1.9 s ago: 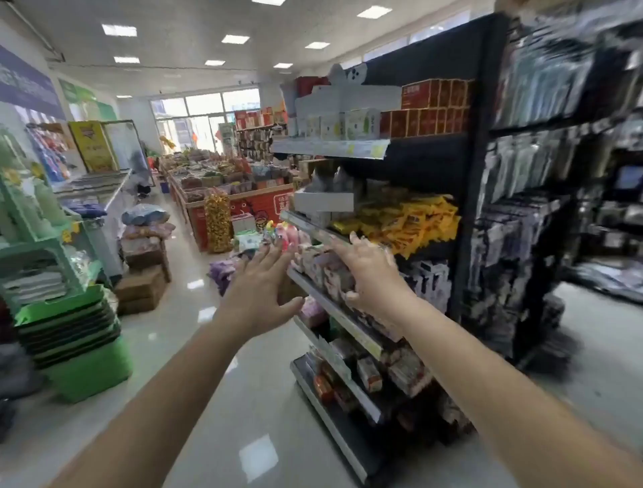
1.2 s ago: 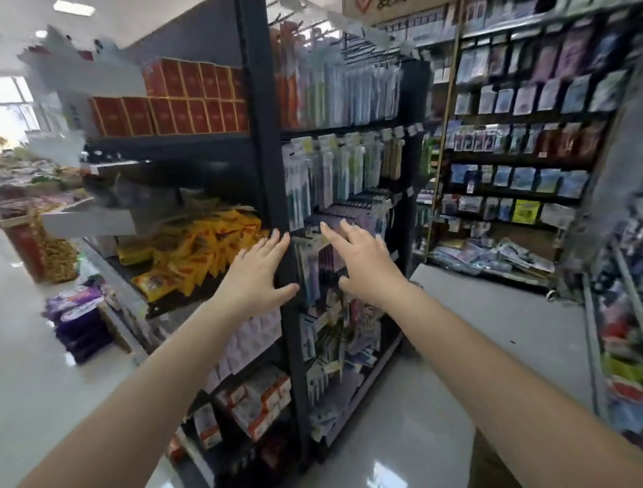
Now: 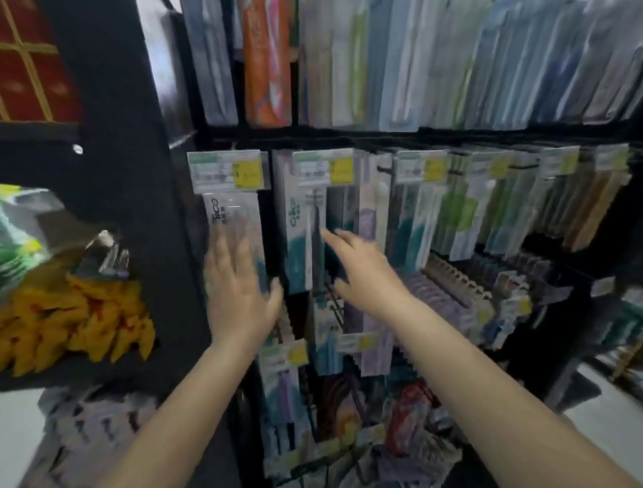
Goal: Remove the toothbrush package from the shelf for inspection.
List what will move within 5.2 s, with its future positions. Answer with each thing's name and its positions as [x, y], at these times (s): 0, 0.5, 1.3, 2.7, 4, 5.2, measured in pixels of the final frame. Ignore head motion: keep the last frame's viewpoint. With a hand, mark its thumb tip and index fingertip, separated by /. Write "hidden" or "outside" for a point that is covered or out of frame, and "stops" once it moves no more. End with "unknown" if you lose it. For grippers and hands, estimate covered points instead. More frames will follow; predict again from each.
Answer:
white Cnice pack with two pale blue toothbrushes: [237, 226] [240, 229] [278, 249] [371, 248] [334, 263] [321, 259]
Cnice pack with black and white toothbrushes: [306, 231] [306, 231] [306, 231] [314, 254] [241, 263] [239, 249]
left hand: [275, 276]/[239, 218] [273, 250]/[207, 224] [303, 286]/[254, 244] [297, 206]/[309, 220] [200, 226]/[213, 234] [301, 233]/[289, 205]
right hand: [335, 277]/[321, 224] [322, 258]/[304, 212] [298, 258]/[291, 224] [374, 221]/[370, 209] [329, 231]/[326, 219] [315, 233]/[306, 216]

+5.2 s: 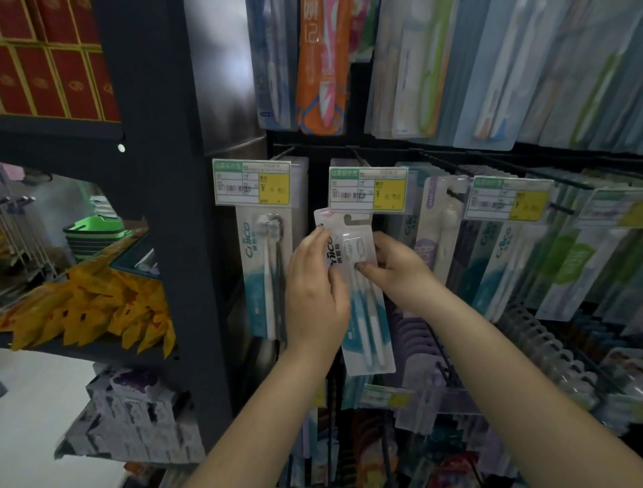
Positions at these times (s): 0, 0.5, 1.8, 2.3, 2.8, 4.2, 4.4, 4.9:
white Cnice pack with two pale blue toothbrushes: [358, 292] [357, 288] [351, 255] stops
pink pack with green toothbrush: [437, 233] [437, 233] [437, 233] [489, 255] [501, 264] outside outside outside
left hand: [332, 261]/[325, 226] [331, 256]/[313, 219] [412, 267]/[422, 245] [424, 238]/[430, 229] [423, 236]/[439, 237] [480, 261]/[500, 279] [480, 268]/[503, 283] [486, 265]/[503, 266]
right hand: [354, 260]/[348, 239] [346, 255]/[336, 230] [457, 250]/[456, 244] [456, 245]/[450, 230] [448, 237]/[446, 239] [510, 259]/[507, 272] [518, 265]/[517, 281] [559, 295]/[558, 309]

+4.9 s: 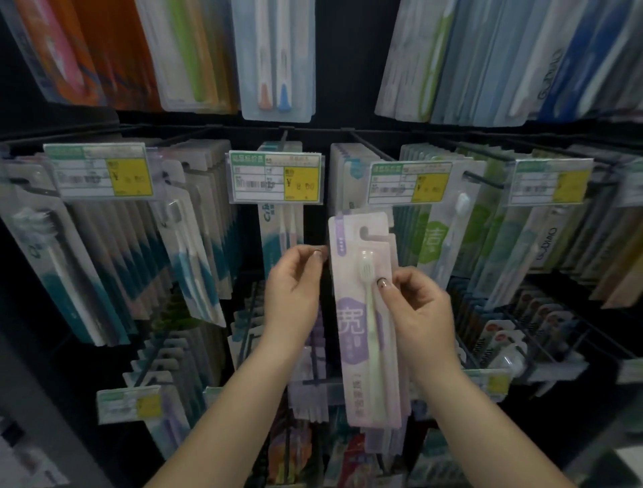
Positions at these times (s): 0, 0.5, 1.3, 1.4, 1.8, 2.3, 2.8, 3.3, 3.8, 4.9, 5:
pink pack with green toothbrush: [366, 317] [419, 311] [451, 301] [445, 298] [426, 288] [420, 294] [404, 284] [405, 286] [397, 286] [357, 305] [359, 308]
pink pack with purple toothbrush: [401, 332] [432, 327] [480, 319] [474, 322] hidden hidden hidden hidden hidden hidden hidden
teal Cnice pack with two white toothbrushes: [354, 191] [354, 191] [364, 264] [364, 267] [368, 285] [371, 300] [280, 288] [267, 259] [266, 253] [302, 319] [311, 316]
teal Cnice pack with two white toothbrushes: hidden hidden hidden hidden hidden hidden [312, 288] hidden hidden [327, 315] [338, 315]
left hand: [317, 250]/[331, 250] [345, 203]/[345, 202] [354, 216]/[362, 220] [354, 218]/[364, 221] [359, 222]/[369, 229] [368, 251]/[369, 264] [254, 246]/[266, 248] [240, 216]/[252, 210] [241, 204]/[250, 198] [287, 252]/[299, 247] [297, 252]/[307, 248]
right hand: [376, 279]/[378, 293] [436, 269]/[434, 289] [467, 254]/[467, 275] [461, 252]/[461, 274] [438, 239]/[442, 255] [430, 239]/[432, 254] [415, 241]/[419, 257] [416, 243]/[419, 258] [407, 246]/[408, 260] [358, 249]/[365, 278] [351, 249]/[357, 274]

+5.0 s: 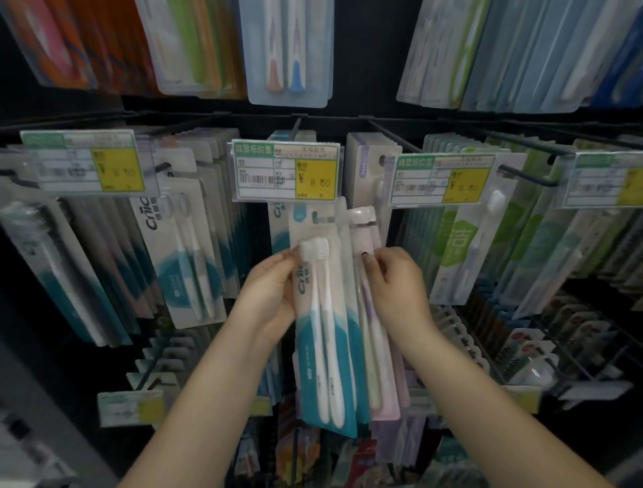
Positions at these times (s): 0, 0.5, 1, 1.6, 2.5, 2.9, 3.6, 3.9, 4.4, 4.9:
pink pack with green toothbrush: [376, 317] [371, 329] [376, 311] [379, 335] [379, 327] [380, 327] [397, 310] [395, 301] [386, 302] [379, 302]
pink pack with purple toothbrush: hidden hidden hidden [330, 264] [342, 297] [342, 291] [358, 267] [358, 260] [351, 262] [345, 262]
teal Cnice pack with two white toothbrushes: [323, 322] [330, 334] [298, 313] [306, 316] [307, 333] [301, 314] [284, 246] [295, 242] [289, 226] [289, 226]
teal Cnice pack with two white toothbrushes: [352, 322] [355, 324] [326, 309] [336, 325] [335, 325] [334, 312] [353, 279] [356, 267] [342, 273] [332, 272]
left hand: [308, 252]/[320, 247] [318, 248]/[330, 245] [275, 242]/[285, 234] [289, 238]/[304, 233] [297, 249]/[319, 236] [277, 236]/[294, 230] [258, 179]/[271, 187] [276, 185]/[272, 195] [319, 261]/[316, 247] [326, 271]/[340, 269]
right hand: [367, 250]/[374, 279] [339, 261]/[335, 266] [366, 258]/[367, 252] [356, 275]/[345, 269] [356, 278]/[344, 270] [355, 282]/[344, 275] [372, 271]/[362, 262] [371, 265]/[361, 258] [368, 264]/[351, 255] [360, 272]/[352, 259]

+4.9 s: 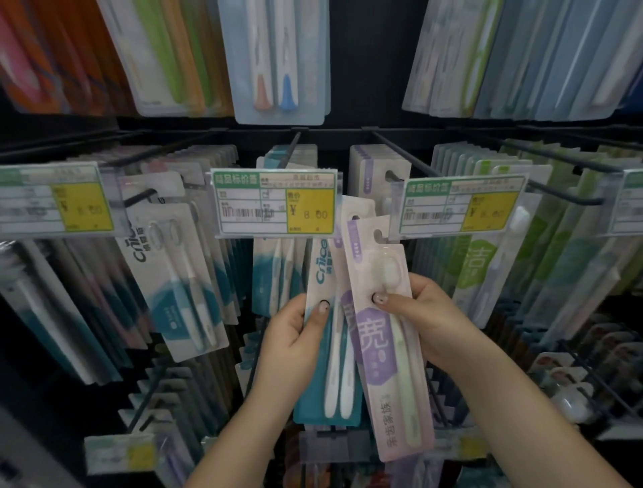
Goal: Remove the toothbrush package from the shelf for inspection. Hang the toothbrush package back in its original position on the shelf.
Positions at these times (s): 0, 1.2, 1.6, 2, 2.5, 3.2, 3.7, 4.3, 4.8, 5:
pink pack with green toothbrush: [389, 339] [420, 331] [412, 329] [399, 339] [453, 349] [412, 300] [406, 291] [384, 259] stops
pink pack with purple toothbrush: [349, 297] [381, 301] [369, 301] [364, 309] [377, 266] [373, 239] [373, 239] hidden hidden hidden
teal Cnice pack with two white toothbrushes: [331, 322] [289, 293] [291, 262] stops
left hand: [329, 300]/[344, 298] [276, 283]/[291, 275] [311, 308]/[300, 276] [364, 300]/[385, 300] [360, 250]/[375, 257] [353, 260]/[362, 246] [387, 256]/[391, 231] [416, 296]/[423, 265] [473, 242]/[475, 237] [482, 240]/[491, 243]
right hand: [366, 303]/[357, 289] [407, 291]/[391, 283] [387, 291]/[380, 280] [378, 299]/[371, 288] [438, 298]/[423, 290] [388, 260]/[378, 249] [392, 236]/[377, 225] [469, 269]/[472, 257] [518, 248]/[510, 227] [515, 250]/[505, 233]

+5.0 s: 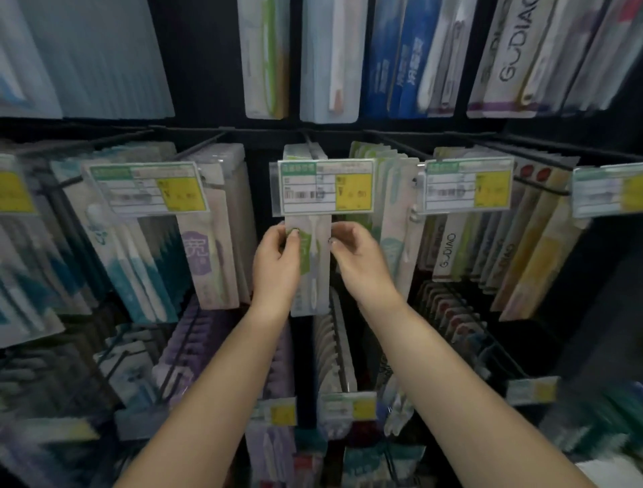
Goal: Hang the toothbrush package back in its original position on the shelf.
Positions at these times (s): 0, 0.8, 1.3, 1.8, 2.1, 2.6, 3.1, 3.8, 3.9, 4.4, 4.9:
white and green toothbrush packs: [308, 252] [316, 297] [335, 325] [338, 326] [361, 344] [450, 329] [477, 308] [485, 298] [482, 297] [449, 305] [395, 340]
pale blue packs with pink toothbrush: [400, 231] [400, 231] [400, 231] [400, 231] [400, 231] [400, 231] [403, 254] [412, 316] [413, 310] [358, 319] [320, 348]
left hand: [294, 228]/[304, 231] [287, 248]/[306, 264] [305, 272]/[319, 297] [307, 286]/[327, 293] [338, 308]/[347, 317] [378, 226]/[373, 218] [395, 222]/[395, 234] [419, 237]/[425, 239] [432, 246]/[435, 246] [349, 282]/[358, 285] [304, 286]/[321, 285]
right hand: [330, 238]/[327, 223] [317, 244]/[316, 242] [342, 263]/[333, 259] [343, 272]/[328, 273] [369, 302]/[352, 296] [472, 295]/[454, 299] [501, 275]/[483, 274] [502, 266]/[484, 271] [497, 266]/[478, 271] [472, 271]/[454, 280] [403, 298]/[381, 283]

